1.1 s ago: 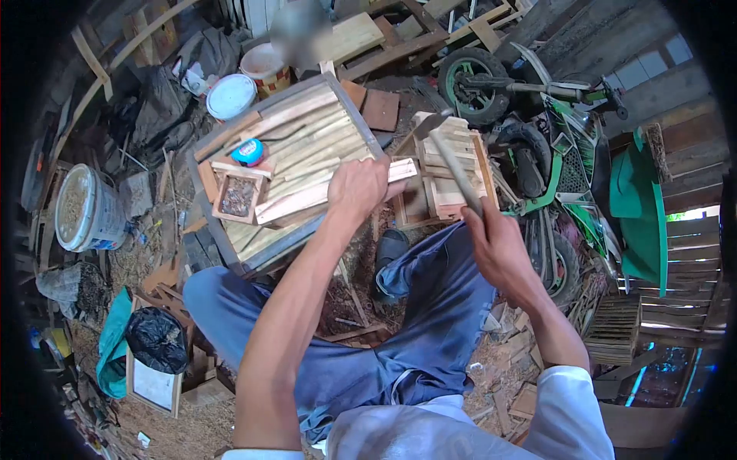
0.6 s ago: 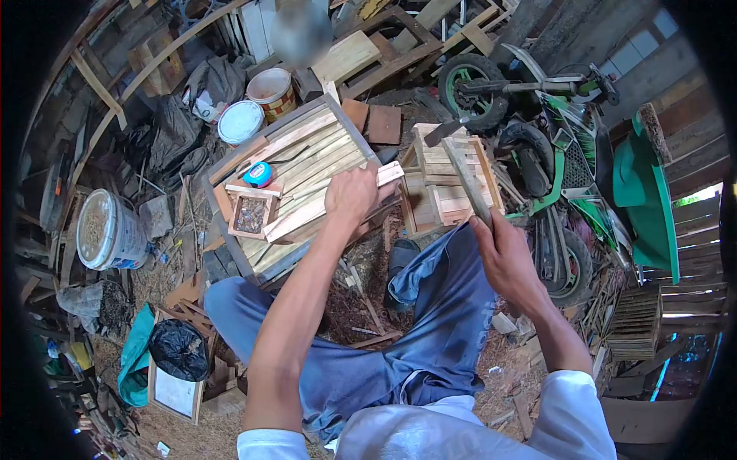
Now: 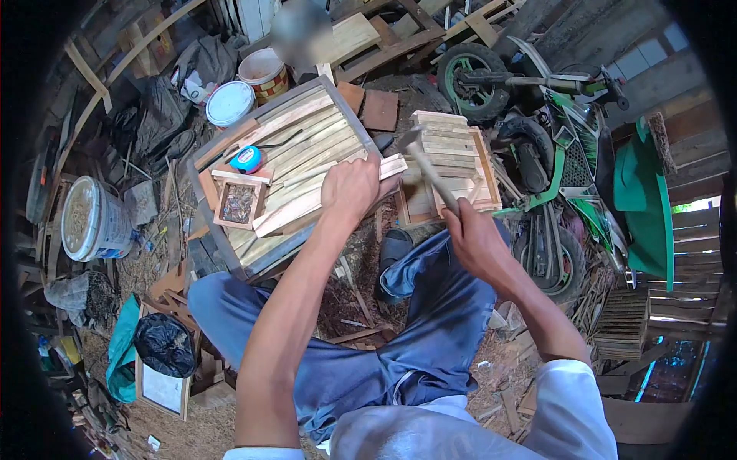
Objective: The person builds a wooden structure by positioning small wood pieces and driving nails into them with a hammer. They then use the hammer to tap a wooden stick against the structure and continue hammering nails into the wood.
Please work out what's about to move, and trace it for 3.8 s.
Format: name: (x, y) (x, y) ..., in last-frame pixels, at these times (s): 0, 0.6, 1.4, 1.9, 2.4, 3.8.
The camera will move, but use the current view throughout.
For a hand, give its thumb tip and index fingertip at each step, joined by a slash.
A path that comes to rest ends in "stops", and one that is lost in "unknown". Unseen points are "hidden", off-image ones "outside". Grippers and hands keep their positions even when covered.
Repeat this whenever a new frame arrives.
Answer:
hammer with wooden handle: (432, 175) (445, 161) (420, 207) (421, 202) (433, 170) (427, 190)
left hand: (396, 179)/(366, 170) (396, 179)/(366, 168) (376, 173)/(364, 169) (392, 178)/(363, 169) (394, 175)/(365, 168) (384, 179)/(364, 171)

